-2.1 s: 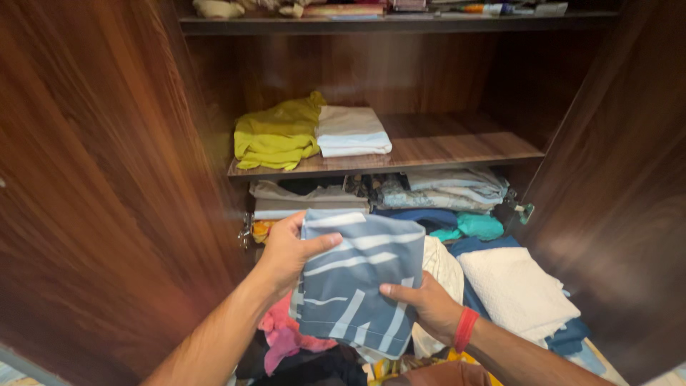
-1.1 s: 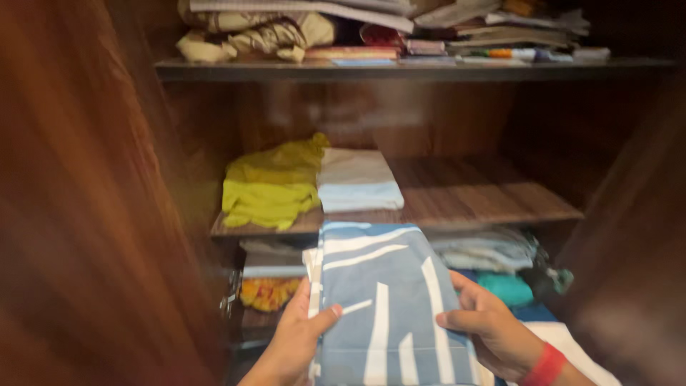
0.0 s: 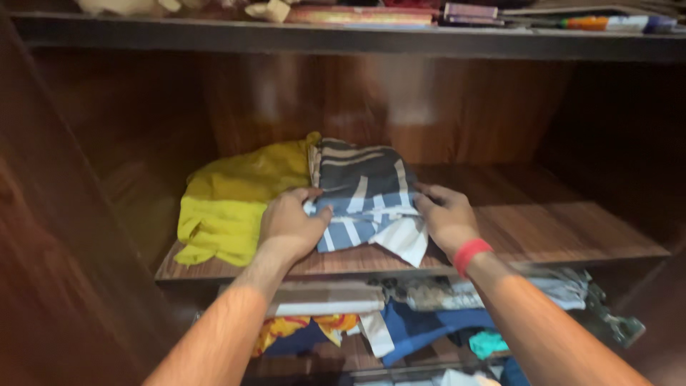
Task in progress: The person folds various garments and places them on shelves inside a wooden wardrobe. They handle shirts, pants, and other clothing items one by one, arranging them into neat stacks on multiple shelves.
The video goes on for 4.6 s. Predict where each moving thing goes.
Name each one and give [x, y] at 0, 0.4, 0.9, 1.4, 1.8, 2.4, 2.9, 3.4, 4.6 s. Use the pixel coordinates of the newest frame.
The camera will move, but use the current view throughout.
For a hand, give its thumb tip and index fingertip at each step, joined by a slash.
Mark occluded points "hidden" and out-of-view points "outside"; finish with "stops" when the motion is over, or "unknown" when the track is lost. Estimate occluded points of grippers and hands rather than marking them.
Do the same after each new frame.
black folded garment: outside outside outside outside outside outside outside outside [570, 236]
left hand: [328, 208]/[318, 191] [355, 259]/[315, 214] outside outside outside outside outside outside [551, 238]/[500, 200]
right hand: [417, 197]/[415, 188] [403, 235]/[446, 201] outside/[438, 363] outside outside outside outside outside [619, 224]/[589, 198]

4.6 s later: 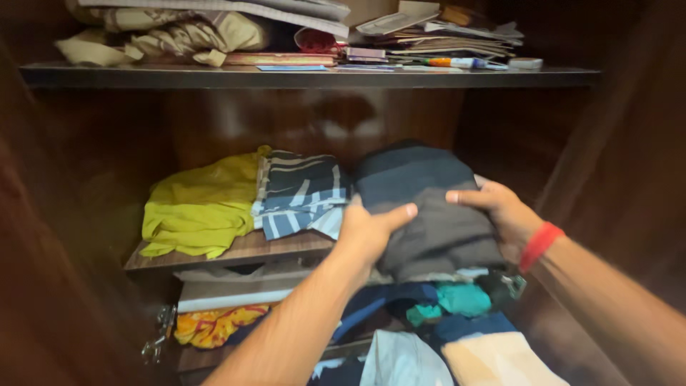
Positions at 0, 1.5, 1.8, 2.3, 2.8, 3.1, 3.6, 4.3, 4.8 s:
black folded garment: [427, 209] [387, 189] stops
left hand: [413, 210]/[390, 192] [354, 219]/[327, 186] [341, 279]/[312, 227] outside/[354, 340] outside/[374, 374] outside outside outside outside/[480, 342]
right hand: [453, 199]/[446, 186] [431, 181]/[434, 171] [414, 269]/[438, 223] [461, 380]/[468, 320] outside outside outside [553, 353]/[530, 317] [599, 281]/[586, 241]

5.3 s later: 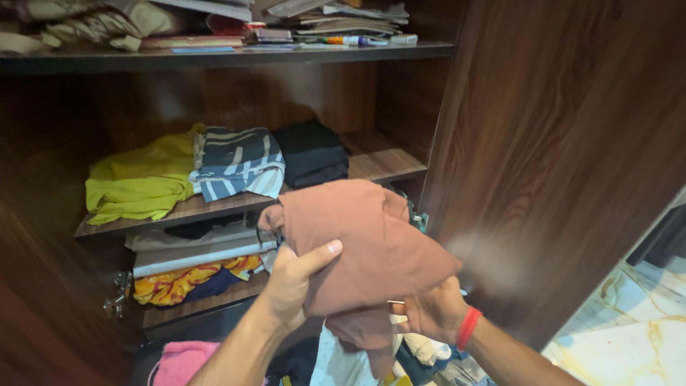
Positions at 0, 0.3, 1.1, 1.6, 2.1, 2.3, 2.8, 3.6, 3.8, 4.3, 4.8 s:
brown folded garment: [359, 257] [360, 262] [371, 130] [355, 130] [352, 126] [348, 126] [348, 123] [348, 134] stops
left hand: [335, 245]/[342, 216] [333, 253]/[344, 221] [351, 125]/[345, 133] [338, 166]/[325, 140] [346, 146]/[336, 146] [363, 146]/[350, 135] [350, 152]/[337, 137] [320, 147]/[305, 132] [323, 155]/[303, 136] [329, 224]/[301, 185] [357, 303]/[350, 275]
right hand: [424, 253]/[375, 265] [391, 257]/[346, 268] [405, 116]/[416, 113] [356, 161]/[369, 141] [361, 154]/[373, 145] [364, 149]/[375, 150] [358, 148]/[370, 136] [357, 143]/[372, 124] [361, 146]/[379, 126] [361, 216]/[381, 182] [415, 301]/[428, 269]

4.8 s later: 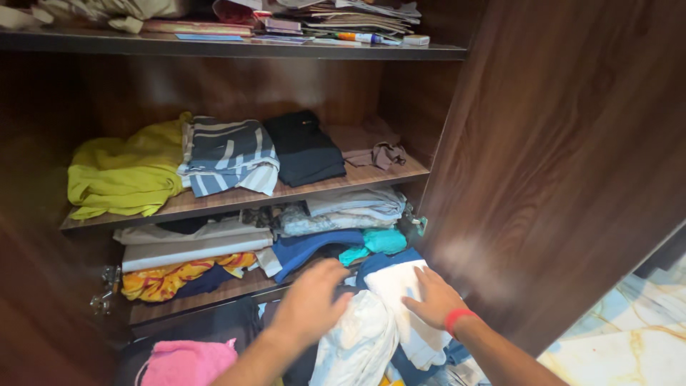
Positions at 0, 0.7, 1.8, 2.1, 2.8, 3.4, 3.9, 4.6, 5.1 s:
white textured towel: [413, 311] [405, 307] [387, 256] [369, 195] [361, 126] stops
left hand: [349, 301]/[343, 273] [423, 315]/[391, 317] [391, 247]/[393, 241] [361, 164]/[373, 169] [357, 164]/[351, 135] [365, 161]/[350, 128] [365, 162]/[354, 130] [351, 267]/[341, 212] outside
right hand: [405, 299]/[419, 266] [431, 309]/[432, 307] [428, 258]/[411, 240] [403, 187]/[394, 165] [384, 138]/[388, 135] [383, 124]/[394, 121] [357, 138]/[365, 117] [359, 232]/[376, 197] [446, 371]/[449, 352]

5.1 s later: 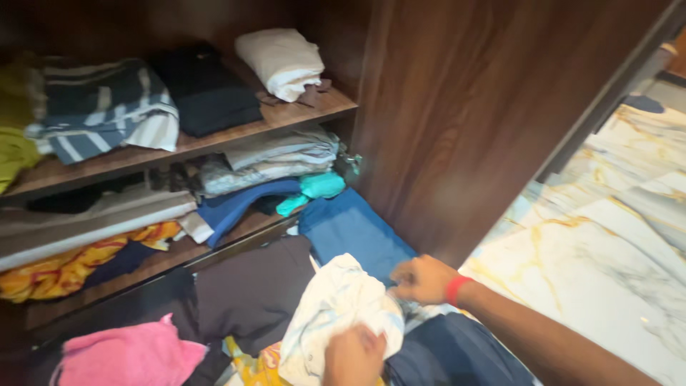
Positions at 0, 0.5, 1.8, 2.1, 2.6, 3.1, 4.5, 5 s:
navy folded pants: [456, 354] [469, 375] [226, 103] [211, 80] [209, 75] stops
left hand: [386, 336]/[375, 336] [434, 372]/[414, 356] [200, 108]/[197, 93] [181, 75]/[179, 72] [180, 80]/[154, 78] [186, 85]/[177, 66] [228, 117]/[195, 84] [204, 255]/[173, 209]
right hand: [396, 296]/[399, 279] [473, 369]/[483, 325] [294, 104]/[291, 80] [253, 60]/[258, 57] [261, 78]/[278, 67] [283, 53]/[286, 50] [235, 123]/[242, 83] [288, 255]/[289, 208]

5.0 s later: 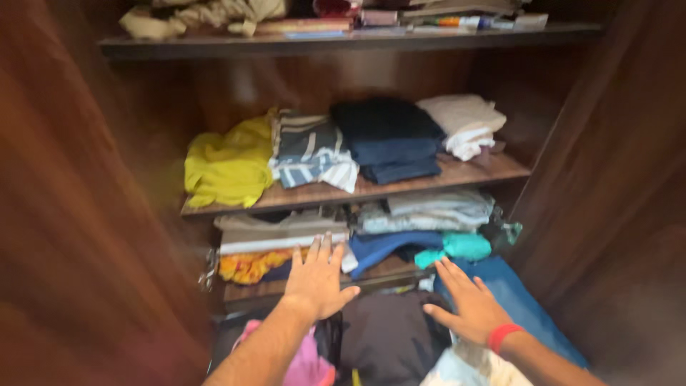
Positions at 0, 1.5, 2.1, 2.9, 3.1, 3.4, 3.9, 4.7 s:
yellow floral cloth: hidden outside [404, 372] [382, 276] [359, 240] [311, 192] [296, 144] [297, 141]
left hand: [355, 288]/[336, 239] outside [385, 340]/[405, 314] [274, 227]/[342, 241] [244, 210]/[308, 197] [254, 182]/[286, 170] [356, 193]/[357, 206] [303, 152]/[285, 139]
right hand: [427, 309]/[433, 261] outside [452, 335]/[431, 321] [459, 245]/[435, 237] [438, 223]/[415, 216] [392, 164]/[376, 155] [333, 101]/[312, 113] [312, 128]/[312, 103]

